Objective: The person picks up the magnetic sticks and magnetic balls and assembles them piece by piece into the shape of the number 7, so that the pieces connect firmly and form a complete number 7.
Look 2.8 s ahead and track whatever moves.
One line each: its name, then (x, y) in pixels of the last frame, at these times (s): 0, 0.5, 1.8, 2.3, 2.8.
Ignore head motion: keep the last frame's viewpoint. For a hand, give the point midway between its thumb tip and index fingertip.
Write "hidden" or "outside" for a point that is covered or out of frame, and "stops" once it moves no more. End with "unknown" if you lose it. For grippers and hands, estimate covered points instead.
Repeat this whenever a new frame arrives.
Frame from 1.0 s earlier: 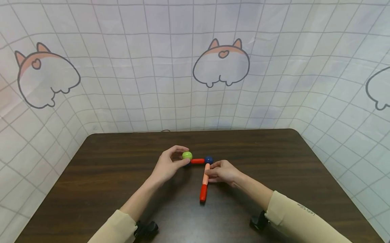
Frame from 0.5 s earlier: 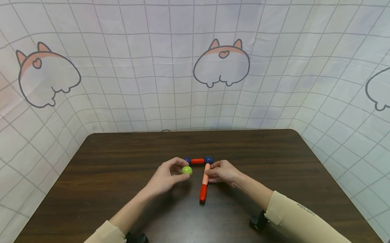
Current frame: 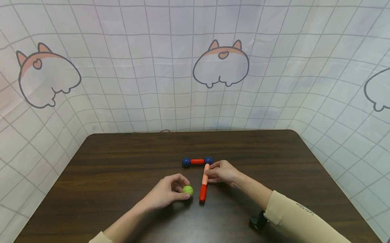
green magnetic ball: (188, 191) (190, 203) (196, 205) (198, 206) (200, 206)
left hand: (190, 187) (191, 199) (198, 201) (200, 202) (201, 203)
right hand: (206, 168) (205, 168) (204, 168) (208, 167) (214, 164)

